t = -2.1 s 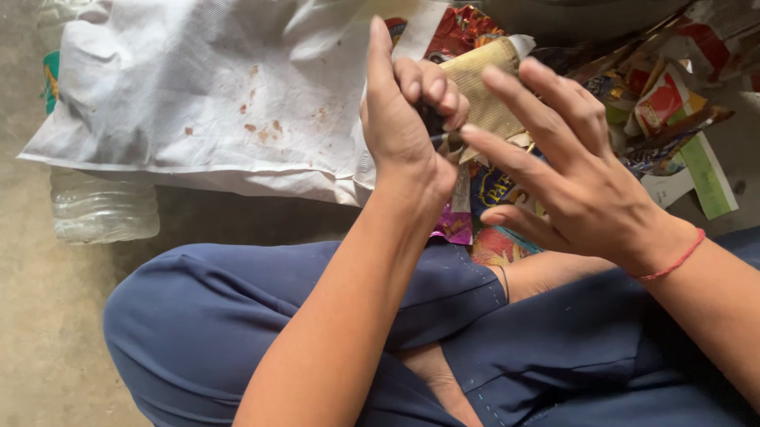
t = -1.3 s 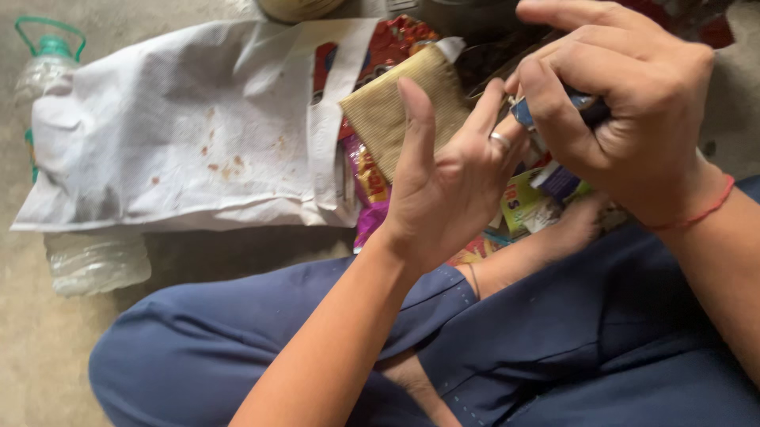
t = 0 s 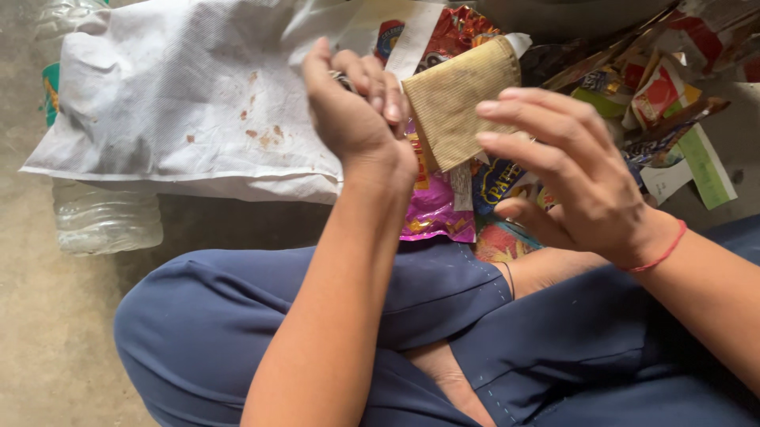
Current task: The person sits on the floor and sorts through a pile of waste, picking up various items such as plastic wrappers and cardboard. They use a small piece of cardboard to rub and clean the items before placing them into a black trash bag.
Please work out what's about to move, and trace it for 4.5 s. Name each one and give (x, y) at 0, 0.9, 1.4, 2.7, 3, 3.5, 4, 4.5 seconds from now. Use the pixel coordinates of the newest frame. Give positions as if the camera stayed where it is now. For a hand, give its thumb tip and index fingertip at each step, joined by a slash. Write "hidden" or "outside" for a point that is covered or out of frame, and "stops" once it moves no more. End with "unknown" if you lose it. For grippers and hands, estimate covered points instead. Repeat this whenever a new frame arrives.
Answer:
small dark blue and silver wrapper: (343, 82) (665, 99) (409, 104) hidden (458, 146) (369, 95) (466, 143) (466, 171)
left hand: (318, 40)/(353, 91) (529, 121)/(607, 148) (381, 60)/(414, 79) (514, 122)/(609, 162) (421, 90)/(495, 99) (333, 40)/(377, 97) (398, 77)/(505, 87) (419, 93)/(510, 120)
right hand: (490, 210)/(488, 136) (642, 28)/(629, 107) (433, 260)/(432, 135) (630, 41)/(620, 122) (457, 193)/(463, 97) (478, 215)/(481, 152) (484, 170)/(467, 108) (494, 168)/(468, 129)

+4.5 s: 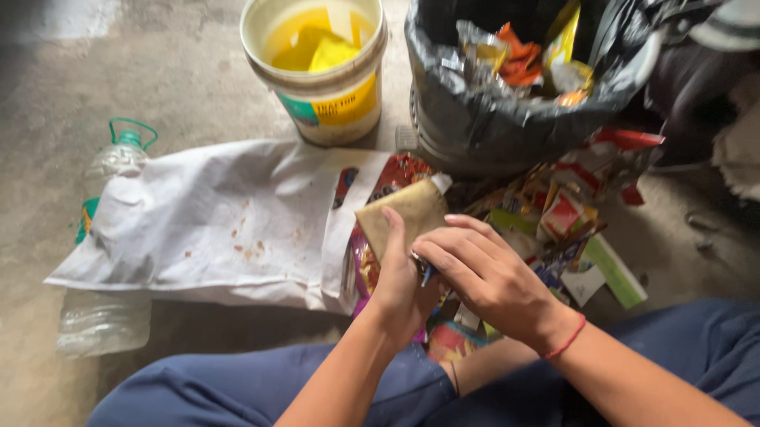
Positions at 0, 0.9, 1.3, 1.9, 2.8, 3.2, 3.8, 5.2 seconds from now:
small dark blue and silver wrapper: (424, 270) (532, 88) (532, 88) (532, 88) hidden hidden hidden hidden
gold and red wrapper: (494, 212) (494, 212) (494, 212) (493, 232) (442, 224) (497, 202) (461, 220) (545, 231)
left hand: (386, 211)/(459, 229) (348, 192)/(410, 195) (468, 263)/(457, 253) (452, 261)/(456, 250) (438, 207)/(430, 210) (451, 216)/(420, 173) (425, 201)/(472, 204) (448, 237)/(482, 236)
right hand: (441, 271)/(417, 243) (604, 137)/(600, 113) (524, 246)/(515, 215) (499, 241)/(491, 188) (494, 195)/(478, 179) (481, 194)/(471, 180) (442, 236)/(441, 204) (491, 167)/(485, 168)

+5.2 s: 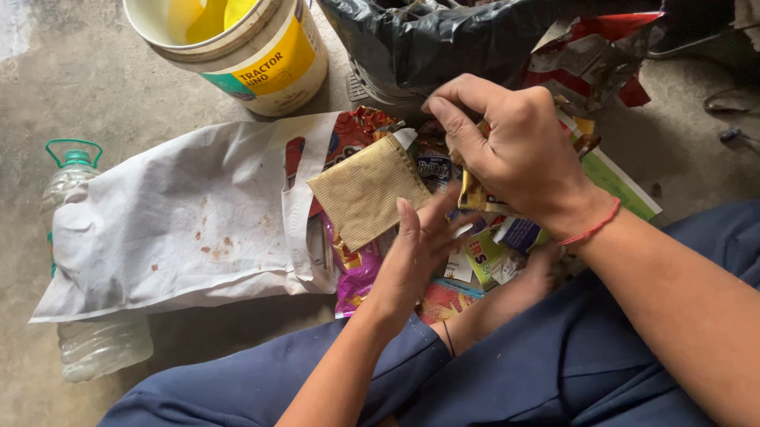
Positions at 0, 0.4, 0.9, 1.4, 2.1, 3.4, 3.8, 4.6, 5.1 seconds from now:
gold and red wrapper: (481, 184) (428, 236) (307, 159) (441, 192) (373, 195) (420, 207) (422, 217) (292, 226) (398, 231)
left hand: (402, 200)/(458, 185) (494, 267)/(407, 175) (284, 132)/(329, 173) (386, 176)/(479, 195) (322, 183)/(360, 150) (350, 192)/(344, 157) (343, 214)/(355, 148) (186, 172)/(263, 214) (344, 208)/(340, 156)
right hand: (435, 108)/(432, 109) (460, 145)/(370, 176) (395, 215)/(385, 149) (394, 224)/(408, 165) (353, 235)/(359, 168) (386, 195)/(386, 198) (395, 149)/(397, 202) (326, 286)/(322, 178) (340, 237)/(346, 166)

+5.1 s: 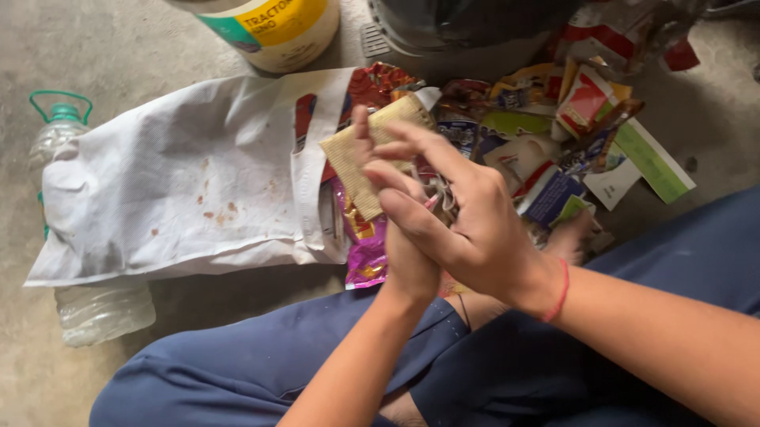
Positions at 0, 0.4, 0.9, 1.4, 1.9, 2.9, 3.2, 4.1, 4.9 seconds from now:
gold and red wrapper: (439, 199) (469, 153) (424, 160) (417, 144) (445, 222) (501, 162) (392, 181) (399, 192) outside
left hand: (388, 172)/(378, 120) (361, 144)/(313, 79) (448, 157)/(403, 89) (436, 105)/(455, 129) (351, 142)/(456, 109) (420, 122)/(531, 143) (351, 125)/(432, 123) (334, 158)/(425, 149) (389, 102)/(376, 84)
right hand: (392, 198)/(395, 125) (402, 164)/(439, 166) (431, 159)/(415, 104) (489, 79)/(486, 47) (393, 259)/(394, 164) (450, 143)/(472, 139) (374, 254)/(373, 135) (430, 248)/(380, 198) outside

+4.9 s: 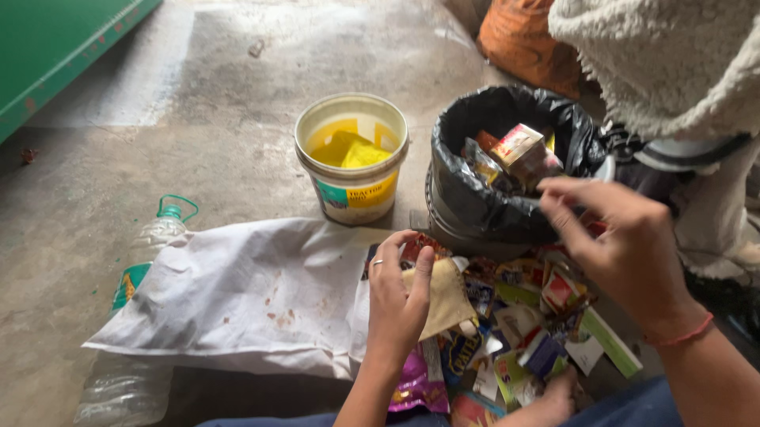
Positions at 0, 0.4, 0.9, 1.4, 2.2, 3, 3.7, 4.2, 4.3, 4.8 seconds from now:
blue Patel wrapper with yellow lettering: (461, 351) (461, 351) (461, 351) (452, 343) (434, 326) (489, 303) (400, 300) (465, 289) (478, 287) (546, 276)
left hand: (428, 251)/(414, 238) (454, 297)/(444, 301) (437, 289)/(435, 296) (465, 288)/(481, 285) (402, 283)/(452, 287) (421, 271)/(465, 277) (354, 262)/(385, 292) (413, 273)/(478, 277) (418, 274)/(491, 291) (463, 269)/(496, 269)
right hand: (547, 206)/(547, 184) (485, 348)/(468, 333) (472, 355)/(452, 339) (481, 308)/(468, 293) (405, 351)/(397, 304) (477, 260)/(491, 295) (405, 362)/(399, 298) (422, 324)/(418, 291) (449, 293)/(439, 283) (556, 246)/(547, 262)

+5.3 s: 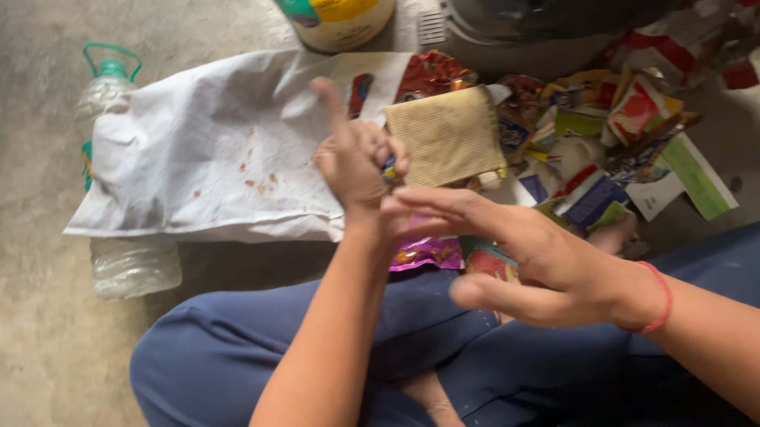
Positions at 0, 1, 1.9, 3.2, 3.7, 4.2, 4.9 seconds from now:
blue Patel wrapper with yellow lettering: (389, 170) (583, 139) (398, 184) (576, 109) (439, 162) hidden hidden
left hand: (317, 94)/(361, 161) (500, 115)/(572, 116) (332, 98)/(361, 152) (479, 103)/(524, 100) (427, 101)/(441, 136) (406, 117)/(494, 102) (509, 126)/(597, 137)
right hand: (452, 291)/(416, 183) (588, 31)/(570, 86) (465, 206)/(455, 182) (575, 56)/(563, 89) (488, 141)/(481, 80) (426, 220)/(417, 153) (641, 17)/(627, 69)

